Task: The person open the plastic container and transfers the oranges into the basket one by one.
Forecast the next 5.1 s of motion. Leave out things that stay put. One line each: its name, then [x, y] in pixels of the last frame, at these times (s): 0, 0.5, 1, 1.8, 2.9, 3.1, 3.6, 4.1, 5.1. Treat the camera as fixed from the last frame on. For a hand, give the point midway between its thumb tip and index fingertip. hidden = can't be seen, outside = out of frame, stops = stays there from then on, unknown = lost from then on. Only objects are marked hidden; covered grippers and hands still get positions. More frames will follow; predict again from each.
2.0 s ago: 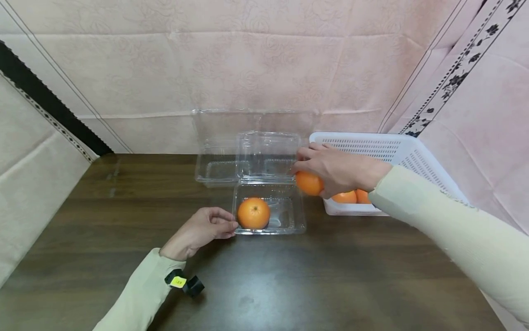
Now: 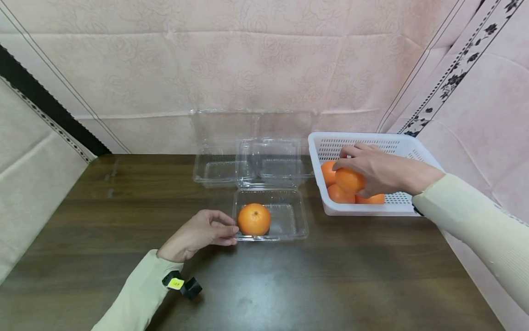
orange: [350, 179] [356, 179] [363, 179] [372, 180] [384, 181] [387, 180] [392, 182] [396, 186] [395, 192]
right hand: [344, 186] [349, 185] [355, 184] [364, 186] [376, 184] [378, 184] [385, 186] [389, 190] [388, 195]

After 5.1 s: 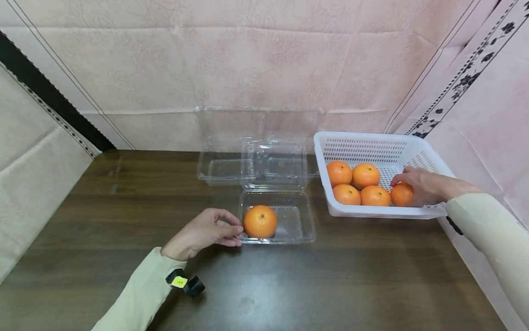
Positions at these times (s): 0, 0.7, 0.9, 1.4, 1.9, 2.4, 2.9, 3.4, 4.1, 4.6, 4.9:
right hand: [395, 197] [389, 199] [390, 199] [393, 197] [394, 194] [386, 188] [378, 185] [368, 185] [351, 185] [339, 187] [330, 185]

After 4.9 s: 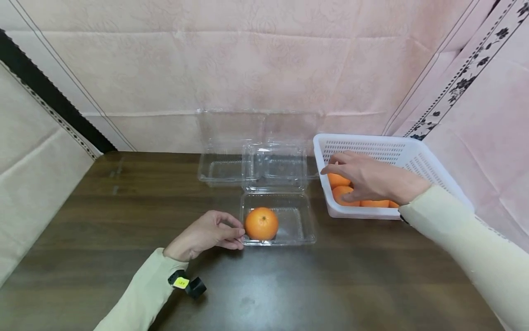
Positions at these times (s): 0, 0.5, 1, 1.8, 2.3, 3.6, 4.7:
orange: [261, 223] [261, 223] [261, 223] [261, 223] [261, 223] [264, 225] [277, 223]
right hand: [329, 186] [316, 189] [305, 193] [289, 202] [279, 209] [260, 231] [271, 227]

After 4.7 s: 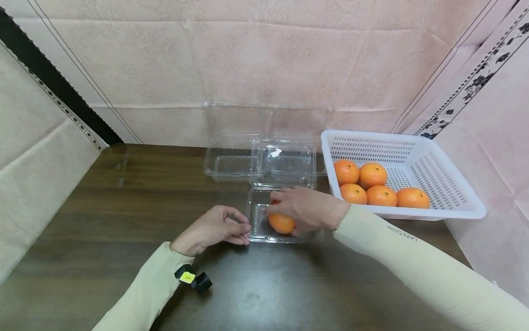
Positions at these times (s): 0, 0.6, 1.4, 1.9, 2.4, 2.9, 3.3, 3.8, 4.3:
orange: [283, 220] [287, 216] [297, 209] [305, 203] [312, 198] [318, 193] [323, 189] [331, 186] [339, 184]
right hand: [277, 224] [281, 222] [291, 213] [299, 207] [305, 202] [312, 197] [319, 195] [325, 192] [333, 191]

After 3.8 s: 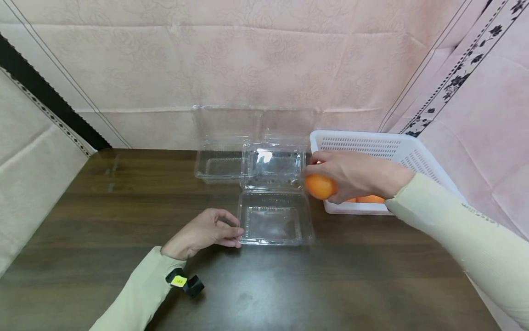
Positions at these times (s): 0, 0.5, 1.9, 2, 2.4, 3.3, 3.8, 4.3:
orange: [320, 185] [328, 182] [344, 178] [346, 177] [351, 176] [364, 175] [371, 174] [377, 174]
right hand: [315, 191] [322, 189] [338, 182] [340, 183] [344, 181] [357, 180] [362, 179] [361, 178]

